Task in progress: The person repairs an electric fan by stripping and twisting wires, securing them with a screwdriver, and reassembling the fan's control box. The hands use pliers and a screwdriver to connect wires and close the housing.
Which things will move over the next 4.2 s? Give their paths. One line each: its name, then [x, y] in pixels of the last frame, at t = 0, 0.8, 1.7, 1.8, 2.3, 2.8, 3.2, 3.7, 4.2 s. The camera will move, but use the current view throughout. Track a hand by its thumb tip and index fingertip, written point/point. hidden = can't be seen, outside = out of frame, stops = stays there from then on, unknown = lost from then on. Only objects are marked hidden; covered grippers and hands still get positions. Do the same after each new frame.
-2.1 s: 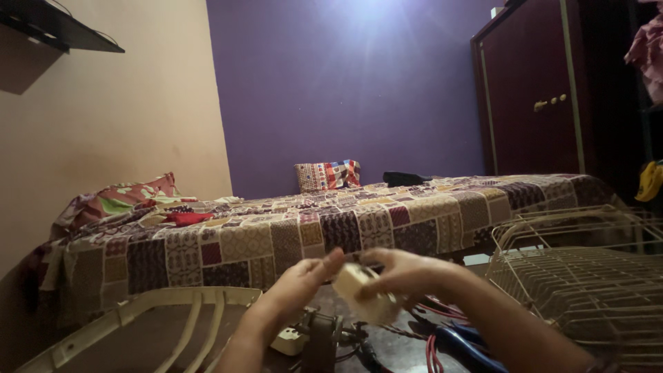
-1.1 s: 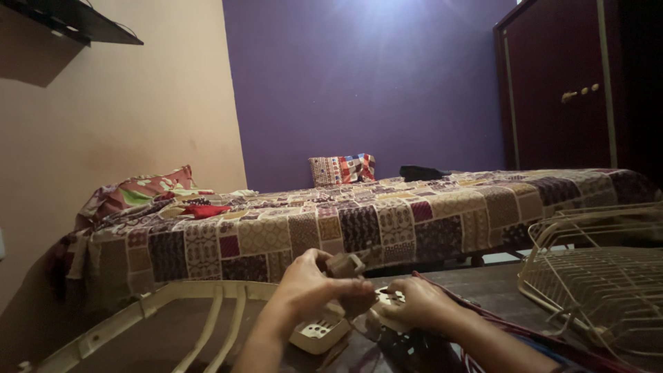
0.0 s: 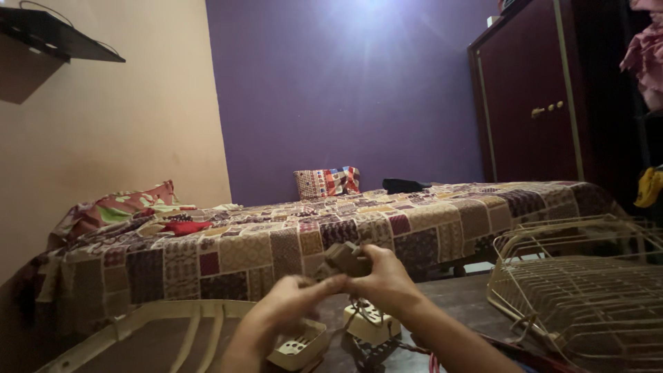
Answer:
dark metal fan motor with cord: [344, 265] [382, 227] [368, 240] [368, 240] [399, 234] [381, 249] [376, 253] [382, 254] [379, 258]
cream vented plastic housing half: [299, 347] [299, 347] [299, 347] [299, 347] [299, 347] [299, 347] [318, 338] [328, 302] [307, 292]
left hand: [343, 281]/[324, 301] [316, 339]/[307, 334] [339, 317]/[334, 271] [343, 321]/[358, 275] [346, 280]/[341, 297] [309, 272]/[309, 295] [310, 350]/[308, 344] [299, 296]/[309, 292] [286, 286]/[286, 285]
right hand: [336, 283]/[348, 263] [380, 218]/[376, 223] [374, 230]/[363, 229] [370, 229]/[359, 231] [401, 227]/[402, 227] [378, 240]/[373, 245] [371, 242]/[362, 243] [379, 242]/[377, 247] [376, 243]/[371, 245]

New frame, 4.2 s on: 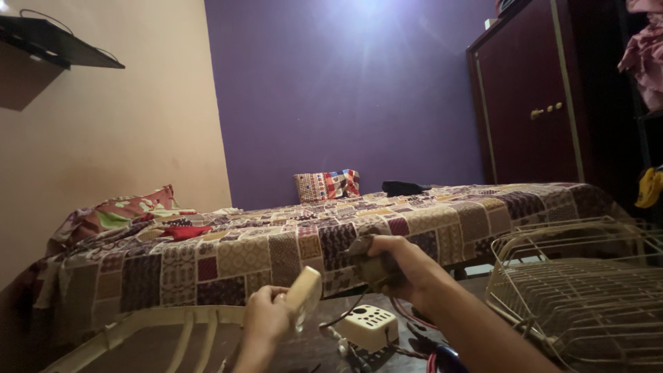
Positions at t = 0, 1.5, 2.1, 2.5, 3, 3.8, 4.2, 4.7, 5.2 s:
dark metal fan motor with cord: [375, 262] [336, 289] [324, 301] [324, 293] [321, 289] [333, 293] [333, 293] [328, 293] [322, 293]
cream vented plastic housing half: [370, 326] [370, 326] [367, 327] [377, 276] [366, 256] [376, 261] [373, 269] [352, 276] [339, 278]
cream vented plastic housing half: [304, 297] [307, 340] stops
left hand: [283, 291]/[283, 290] [333, 272]/[332, 280] [315, 274]/[324, 286] [313, 267]/[320, 283] [309, 264]/[315, 276] [332, 281]/[330, 269] [333, 278]/[330, 272] [327, 276]/[322, 272] [321, 281]/[316, 264]
right hand: [372, 247]/[368, 250] [331, 293]/[328, 291] [364, 333]/[379, 296] [384, 274]/[387, 276] [384, 245]/[351, 259] [401, 250]/[364, 255] [395, 255]/[359, 260] [361, 289]/[347, 262] [350, 306]/[340, 253]

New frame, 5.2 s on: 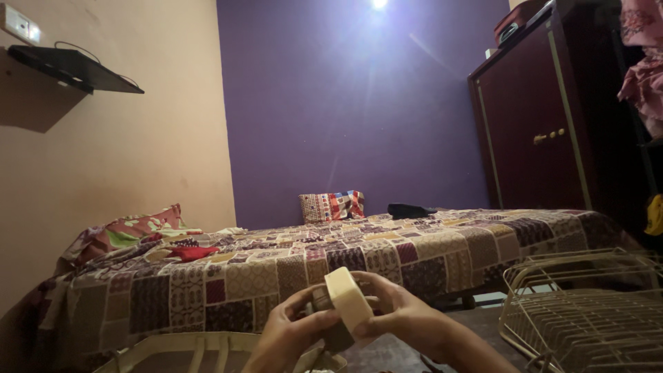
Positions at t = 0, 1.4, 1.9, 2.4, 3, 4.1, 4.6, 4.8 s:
dark metal fan motor with cord: [331, 319] hidden hidden [327, 309] [352, 309] [318, 309] [296, 308] [296, 309]
cream vented plastic housing half: [349, 305] [323, 291] [327, 292] [344, 298] [359, 305] [316, 307] [291, 307] [292, 309]
cream vented plastic housing half: [323, 365] [323, 365] [323, 365] [323, 365] [323, 365] [323, 365] [323, 365] [306, 372]
left hand: [331, 308]/[325, 289] [285, 291]/[311, 278] [292, 295]/[316, 285] [324, 282]/[331, 297] [315, 267]/[329, 291] [325, 294]/[315, 294] [300, 289]/[288, 292] [301, 289]/[288, 292]
right hand: [361, 334]/[350, 278] [311, 324]/[338, 248] [319, 325]/[335, 257] [322, 336]/[334, 311] [356, 304]/[346, 304] [335, 302]/[317, 304] outside/[334, 370] [343, 371]/[340, 368]

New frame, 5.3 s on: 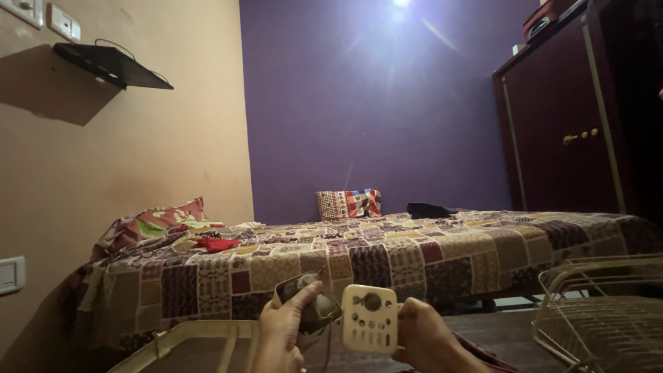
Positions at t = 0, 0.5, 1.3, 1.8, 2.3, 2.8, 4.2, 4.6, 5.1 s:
dark metal fan motor with cord: [313, 303] [317, 304] [322, 308] [328, 305] [326, 310] [341, 316] [375, 311] [388, 297] [397, 297]
cream vented plastic housing half: [308, 303] [312, 304] [316, 307] [323, 305] [321, 309] [324, 310] [348, 325] [331, 309] [340, 343]
cream vented plastic housing half: [370, 319] [378, 317] [377, 314] [353, 344] [343, 361] [356, 361] stops
left hand: [315, 285]/[302, 290] [324, 287]/[310, 289] [328, 293]/[316, 290] [333, 289]/[324, 288] [332, 294]/[324, 294] [342, 298]/[323, 293] [336, 290]/[346, 297] [321, 281]/[320, 286] [346, 315]/[323, 331]
right hand: [401, 310]/[386, 322] [393, 275]/[365, 298] [390, 272]/[374, 301] [364, 355]/[371, 355] outside/[365, 369] [342, 296]/[354, 303] [389, 281]/[379, 283] [406, 269]/[394, 268] [415, 272]/[405, 272]

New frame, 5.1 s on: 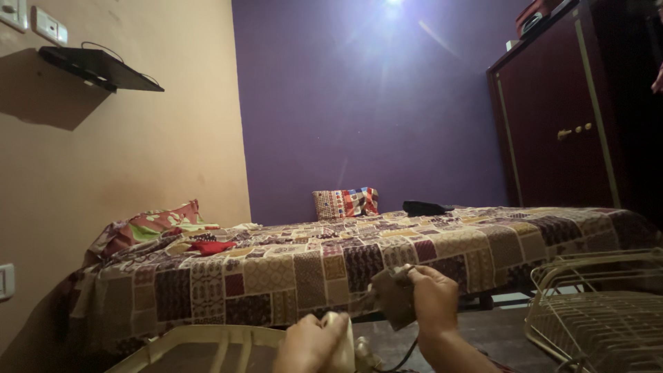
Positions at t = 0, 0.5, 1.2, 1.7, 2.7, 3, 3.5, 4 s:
dark metal fan motor with cord: [395, 296] [400, 296] [400, 295] [401, 291] [400, 283] stops
cream vented plastic housing half: [354, 362] [354, 362] [352, 363] [357, 289] [357, 278] [360, 257] [357, 262] [356, 279]
left hand: [344, 315]/[321, 332] outside [348, 364]/[327, 353] [381, 315]/[318, 268] [340, 261]/[330, 270] [364, 296]/[331, 235] [367, 300]/[334, 232] [361, 316]/[349, 245]
right hand: [412, 271]/[402, 270] [415, 267]/[405, 268] [416, 266]/[407, 266] [419, 266]/[409, 265] [416, 252]/[404, 252] [421, 260]/[412, 254] [412, 258]/[399, 255] [414, 262]/[399, 263]

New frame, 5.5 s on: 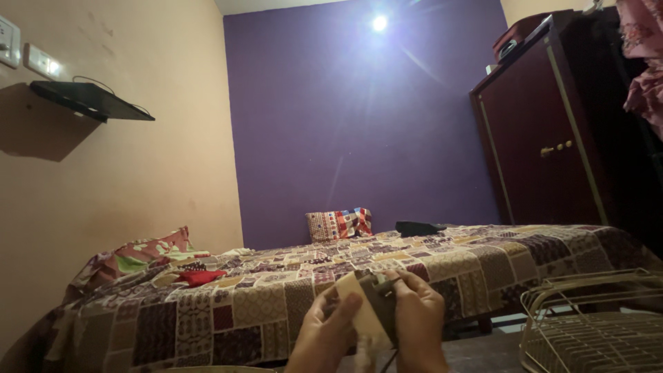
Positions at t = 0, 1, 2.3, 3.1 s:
cream vented plastic housing half: [359, 310] [390, 306] [387, 305] [385, 311]
left hand: [353, 292]/[349, 291] [407, 315]/[365, 279] [411, 326]/[360, 281] [391, 322]/[361, 296]
right hand: [394, 273]/[386, 269] [404, 306]/[390, 309] [412, 276]/[387, 284] [396, 271]/[372, 288]

